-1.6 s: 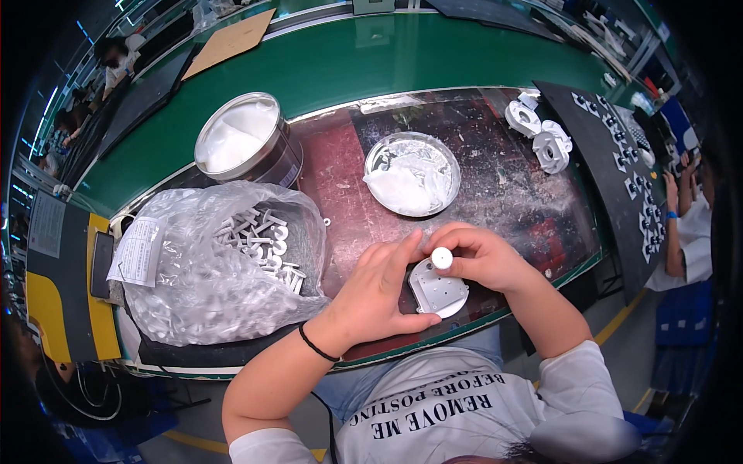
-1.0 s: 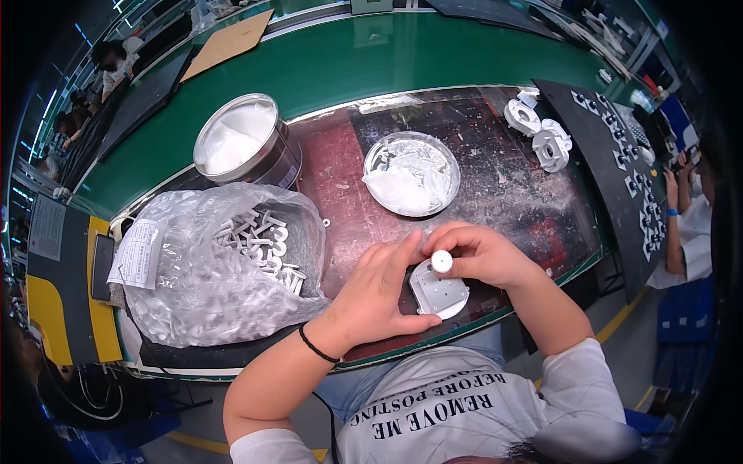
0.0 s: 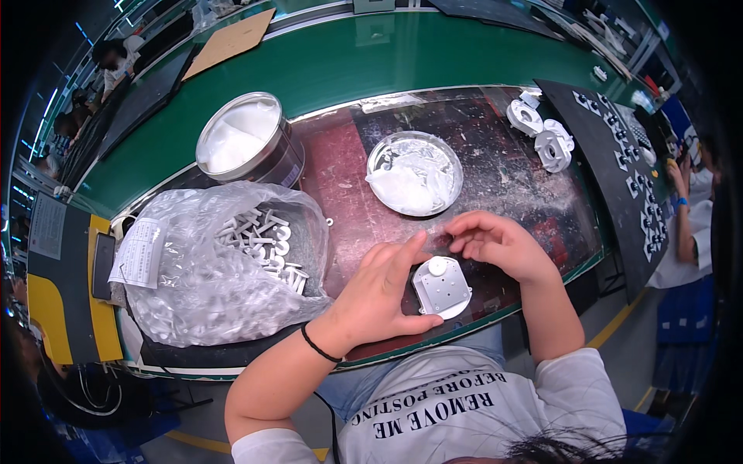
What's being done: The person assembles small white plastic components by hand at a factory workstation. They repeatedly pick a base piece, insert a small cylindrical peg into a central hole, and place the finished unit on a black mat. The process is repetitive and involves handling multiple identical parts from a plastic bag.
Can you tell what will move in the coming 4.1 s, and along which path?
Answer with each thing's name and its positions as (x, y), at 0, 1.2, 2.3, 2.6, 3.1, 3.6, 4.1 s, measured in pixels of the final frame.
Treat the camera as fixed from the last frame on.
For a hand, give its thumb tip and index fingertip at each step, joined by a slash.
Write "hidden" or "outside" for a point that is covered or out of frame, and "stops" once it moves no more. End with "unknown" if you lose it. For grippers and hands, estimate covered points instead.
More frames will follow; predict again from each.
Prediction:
white round base with square plate: (441, 289) (400, 68) (341, 62) stops
white round plastic base: (553, 151) (553, 151) (553, 151) (553, 151) (551, 147) (507, 202) (425, 285)
left hand: (431, 321)/(423, 228) (410, 252)/(367, 172) (361, 242)/(365, 222) (355, 249)/(360, 233) (349, 247)/(353, 234) (368, 267)/(370, 243) (410, 329)/(436, 277)
right hand: (468, 254)/(450, 234) (432, 63)/(421, 61) (501, 155)/(494, 147) (562, 194)/(559, 182) (549, 155)/(560, 142) (525, 193)/(513, 184) (479, 242)/(467, 228)

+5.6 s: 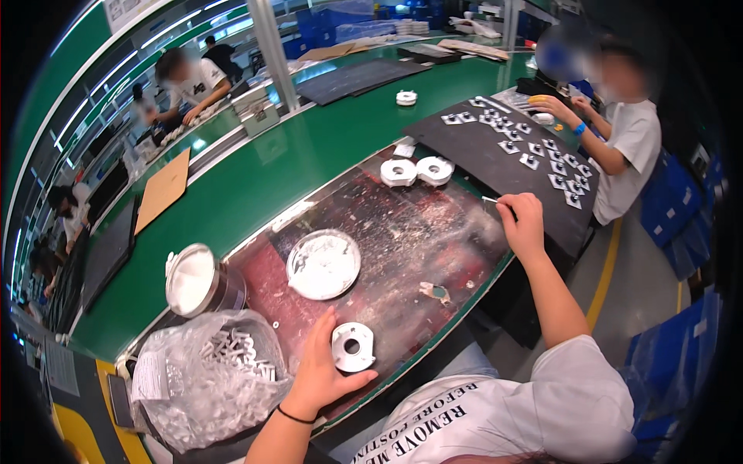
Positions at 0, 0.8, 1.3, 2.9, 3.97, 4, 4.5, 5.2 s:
square perforated plate: (492, 201) (357, 334) (354, 340) stops
white flat-headed peg: hidden hidden hidden hidden (338, 329) (344, 310) (365, 260) (367, 264)
left hand: (374, 372)/(338, 315) (374, 365)/(332, 306) (376, 363)/(331, 306) (267, 338)/(264, 324) (322, 350)/(312, 331) (322, 350)/(312, 330) (327, 346)/(321, 330) (328, 348)/(326, 333)
right hand: (499, 209)/(501, 206) (371, 316)/(372, 307) (368, 323)/(370, 313) (408, 317)/(405, 309) (350, 331)/(334, 323) (355, 317)/(343, 307) (375, 263)/(372, 255) (376, 263)/(373, 258)

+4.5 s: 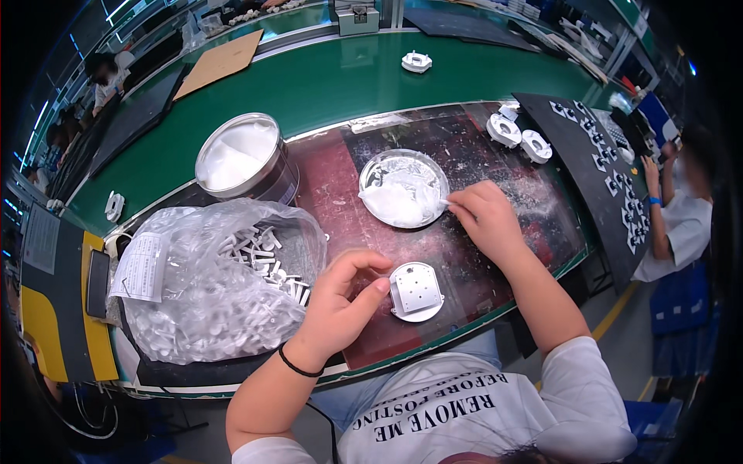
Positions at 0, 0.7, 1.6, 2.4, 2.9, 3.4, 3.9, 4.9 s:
white flat-headed peg: (445, 202) (445, 206) (453, 207) (425, 257) (425, 257) (425, 262) (436, 277) (466, 268)
left hand: (384, 286)/(386, 264) (384, 288)/(388, 269) (384, 289)/(389, 270) (416, 325)/(394, 234) (416, 323)/(398, 233) (416, 323)/(398, 234) (416, 325)/(397, 235) (414, 327)/(388, 235)
right hand: (454, 209)/(455, 199) (455, 210)/(455, 202) (460, 210)/(460, 206) (422, 272)/(417, 260) (421, 270)/(416, 258) (423, 273)/(416, 261) (440, 270)/(430, 259) (482, 236)/(477, 214)

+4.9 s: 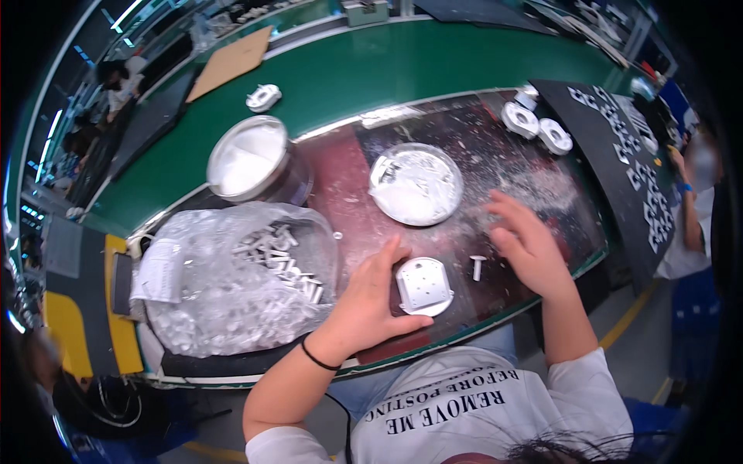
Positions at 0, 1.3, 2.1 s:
white round plastic base: (264, 97) (223, 135) (503, 151)
left hand: (424, 325)/(398, 234) (223, 147)/(216, 134) (489, 183)/(498, 155)
right hand: (496, 235)/(492, 211) (550, 223)/(550, 208) (554, 205)/(552, 195)

